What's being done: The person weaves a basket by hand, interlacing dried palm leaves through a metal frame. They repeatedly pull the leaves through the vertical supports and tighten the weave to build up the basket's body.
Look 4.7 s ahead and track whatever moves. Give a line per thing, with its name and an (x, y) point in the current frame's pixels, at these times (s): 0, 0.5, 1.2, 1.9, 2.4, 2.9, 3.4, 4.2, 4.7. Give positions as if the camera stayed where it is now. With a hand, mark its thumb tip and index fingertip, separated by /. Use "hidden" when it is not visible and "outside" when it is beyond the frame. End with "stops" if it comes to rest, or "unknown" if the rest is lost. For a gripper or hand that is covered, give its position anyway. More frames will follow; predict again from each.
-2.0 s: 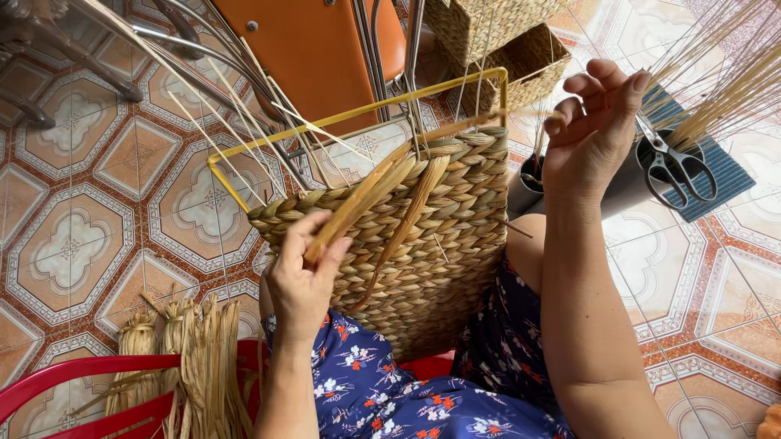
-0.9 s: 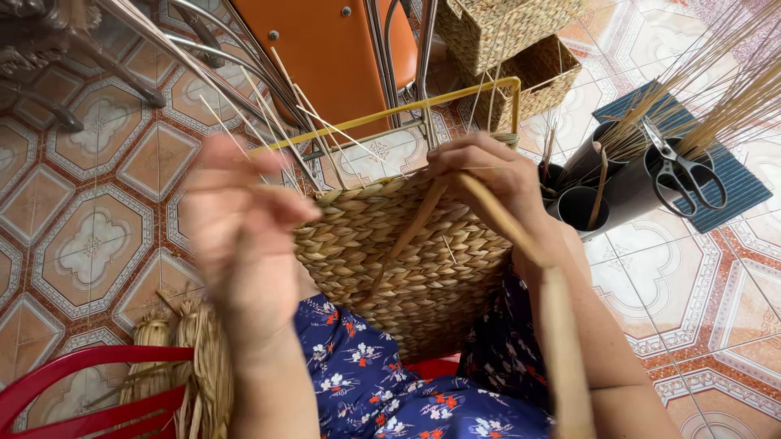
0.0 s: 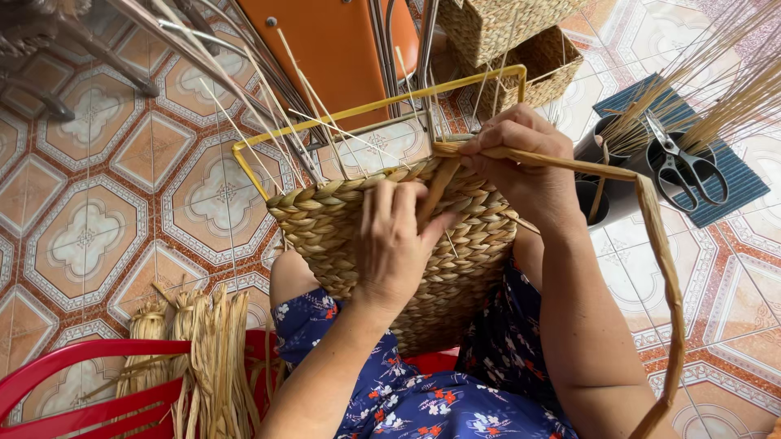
short dried leaf strand: (434, 195) (412, 173) (291, 179) (419, 166) (425, 156) (434, 166) (321, 223) (429, 163) (423, 169)
left hand: (445, 214)/(418, 196) (431, 179)/(426, 156) (378, 161)/(379, 152) (439, 184)/(427, 155) (424, 153)/(420, 149) (435, 149)/(422, 144) (433, 125)/(422, 118) (420, 85)/(418, 44) (450, 189)/(421, 147)

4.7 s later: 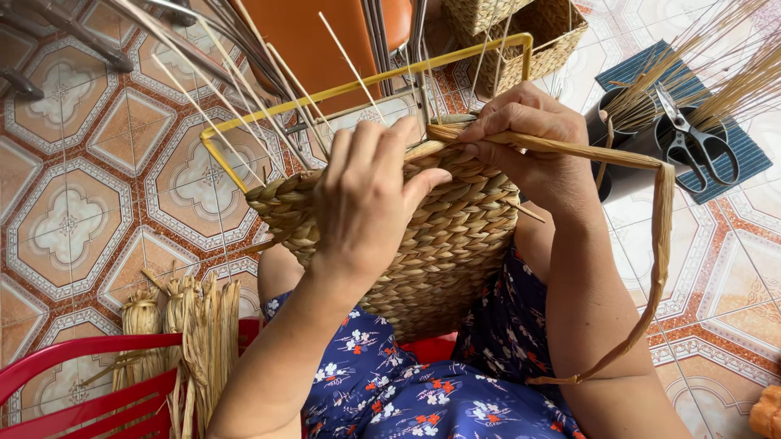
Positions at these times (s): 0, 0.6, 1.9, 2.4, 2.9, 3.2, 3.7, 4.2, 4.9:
long dried leaf strand: (664, 198) (656, 207) (651, 217) (654, 216) (654, 229) (654, 229) (648, 225) (640, 220) (604, 266)
short dried leaf strand: (415, 152) (294, 231) (313, 168) (325, 198) (327, 138) (327, 138) (371, 119) (523, 19) (487, 123)
left hand: (444, 174)/(412, 129) (410, 134)/(394, 123) (436, 154)/(431, 139) (427, 181)/(433, 167) (402, 167)/(398, 148) (416, 160)/(414, 139) (430, 132)/(445, 112) (451, 113)/(448, 89) (458, 171)/(477, 163)
right hand: (465, 150)/(478, 133) (463, 153)/(471, 140) outside (416, 117)/(399, 110) (429, 108)/(416, 101) (433, 114)/(407, 96) (447, 74)/(436, 69) (560, 1)/outside (460, 179)/(455, 142)

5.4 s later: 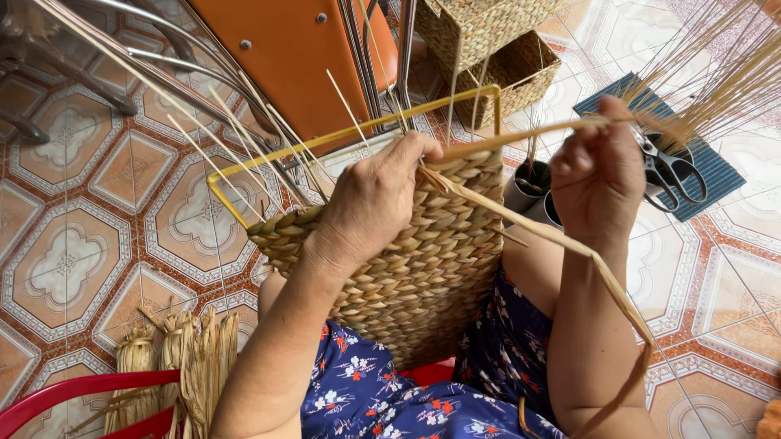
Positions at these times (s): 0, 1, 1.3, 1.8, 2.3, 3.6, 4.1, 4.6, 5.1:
woven basket with yellow metal frame: (384, 246) (385, 240) (387, 237) (391, 231) (386, 236) (386, 230) (388, 222) (384, 235) (383, 229)
long dried leaf strand: (600, 263) (519, 243) (658, 175) (679, 235) (673, 207) (536, 196) (541, 73) (513, 33) (416, 166)
short dried leaf strand: (561, 126) (590, 145) (580, 202) (516, 174) (488, 142) (541, 121) (524, 135) (507, 149) (538, 154)
left hand: (416, 164)/(429, 152) (423, 159)/(433, 151) (445, 153)/(438, 153) (451, 142)/(463, 133) (466, 139)/(459, 132) (470, 145)/(466, 128) (488, 166)/(478, 151) (473, 140)/(468, 123) (450, 124)/(447, 107)
right hand: (612, 136)/(597, 123) (453, 142)/(455, 132) (458, 194)/(454, 179) (520, 152)/(530, 141) (521, 145)/(519, 130) (506, 193)/(520, 176) (492, 119)/(489, 105) (483, 116)/(464, 103) (534, 96)/(511, 87)

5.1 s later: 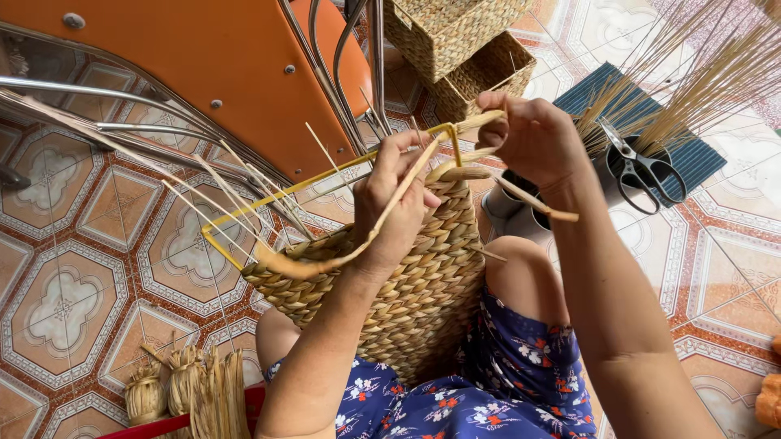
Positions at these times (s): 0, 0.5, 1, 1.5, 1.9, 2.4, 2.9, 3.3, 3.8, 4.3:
long dried leaf strand: (397, 195) (566, 96) (614, 173) (422, 296) (427, 296) (468, 296) (391, 285) (338, 164) (325, 242) (384, 339)
short dried leaf strand: (512, 189) (539, 172) (532, 180) (461, 143) (409, 115) (465, 216) (425, 222) (433, 224) (442, 224) (442, 181)
left hand: (425, 156)/(421, 140) (352, 182)/(364, 172) (476, 162)/(468, 145) (448, 178)/(456, 153) (442, 150)/(430, 145) (467, 203)/(450, 205) (413, 230)/(432, 184) (431, 150)/(435, 138) (426, 203)/(378, 162) (443, 211)/(426, 176)
right hand: (504, 115)/(482, 109) (599, 59)/(575, 77) (564, 155)/(539, 112) (462, 146)/(462, 138) (473, 168)/(452, 140) (474, 180)/(466, 151) (452, 155)/(442, 140) (456, 149)/(448, 138) (436, 160)/(429, 147) (449, 140)/(454, 139)

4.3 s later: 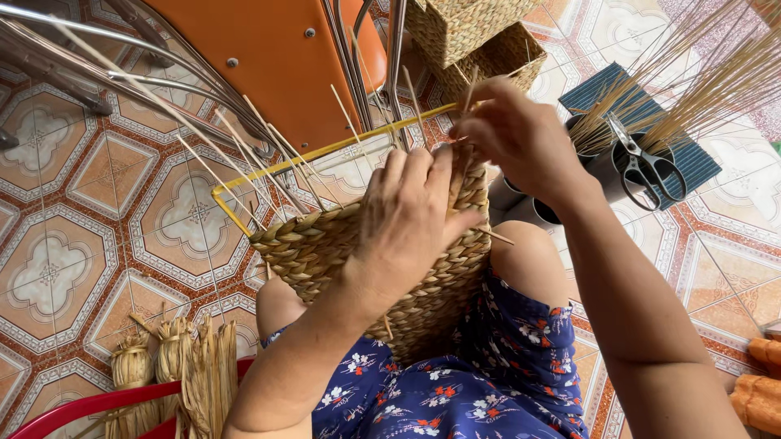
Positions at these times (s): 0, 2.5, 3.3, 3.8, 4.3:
woven basket with yellow metal frame: (378, 246) hidden (444, 215) (450, 214) (456, 213)
long dried leaf strand: (383, 320) (428, 245) stops
pale dried leaf strand: hidden (235, 315) (162, 385) (241, 366) (241, 417)
left hand: (456, 192)/(443, 155) (237, 324)/(245, 319) (150, 402)/(146, 404) (238, 365)/(238, 365) (256, 336)/(254, 343)

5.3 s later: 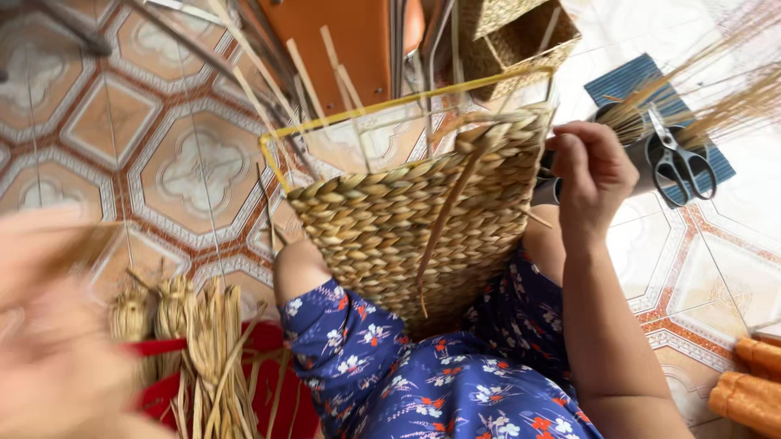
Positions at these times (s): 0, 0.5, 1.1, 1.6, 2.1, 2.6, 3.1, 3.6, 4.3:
long dried leaf strand: (444, 213) (450, 219) (455, 221) (534, 48) (294, 132) (370, 125) (356, 179) (438, 245) (431, 88)
pale dried leaf strand: (73, 250) (367, 180) (365, 169) (358, 179) (411, 152) (446, 161) (358, 231) (359, 226) (461, 154)
left hand: (105, 255)/(57, 219) (492, 133)/(500, 106) (490, 133)/(482, 127) (465, 156)/(482, 115) (479, 166)/(448, 165) (451, 131)/(430, 100) (472, 136)/(466, 125) (477, 133)/(478, 111) (444, 139)/(442, 115)
right hand: (566, 133)/(560, 132) (521, 135)/(529, 128) (513, 135)/(522, 129) (508, 103)/(519, 92) (472, 112)/(479, 101) (481, 111)/(487, 101) (549, 46)/(534, 38) (479, 120)/(452, 107) (461, 117)/(457, 105)

